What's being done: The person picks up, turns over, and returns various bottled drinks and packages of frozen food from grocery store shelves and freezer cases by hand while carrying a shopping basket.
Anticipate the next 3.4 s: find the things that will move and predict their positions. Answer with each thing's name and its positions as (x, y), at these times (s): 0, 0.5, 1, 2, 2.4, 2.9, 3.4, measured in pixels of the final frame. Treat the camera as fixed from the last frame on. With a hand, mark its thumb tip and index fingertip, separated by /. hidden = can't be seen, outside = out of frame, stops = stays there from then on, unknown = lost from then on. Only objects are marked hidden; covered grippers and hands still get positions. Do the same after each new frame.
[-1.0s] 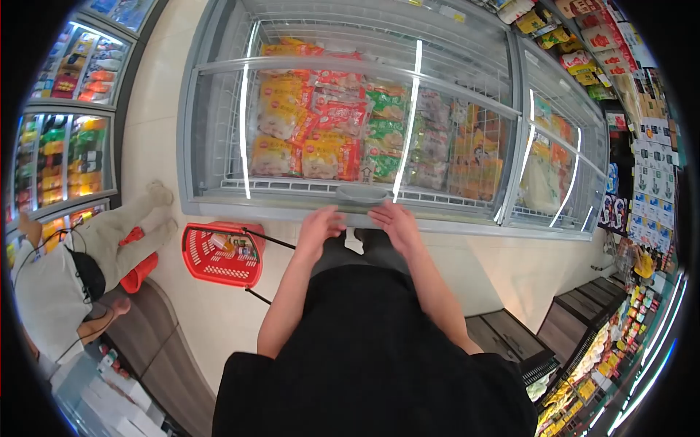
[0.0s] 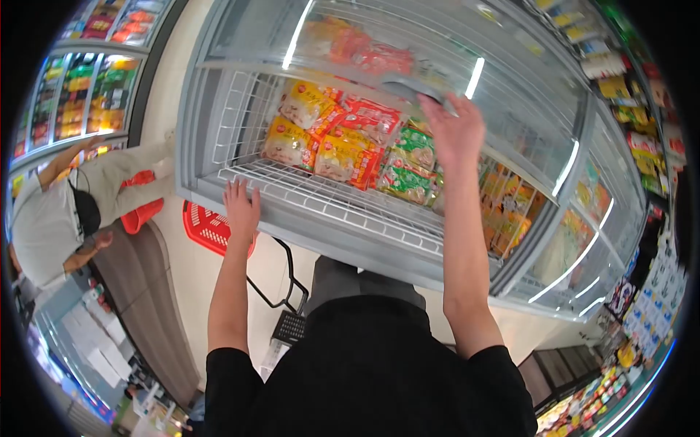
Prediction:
sliding glass freezer lid: (388, 60) (443, 39) stops
yellow bag of frozen dumplings: (310, 107) (310, 107) (299, 119) (337, 415) outside outside outside
left hand: (256, 191)/(247, 182) (227, 181)/(228, 178) (225, 183)/(228, 181) (306, 328)/(337, 298) (352, 433)/(367, 400) outside/(396, 415) outside/(368, 413)
right hand: (459, 106)/(447, 99) (350, 122)/(355, 117) (323, 129)/(327, 128) (411, 386)/(428, 357) (454, 388)/(462, 346) (472, 408)/(491, 380) (466, 408)/(485, 379)

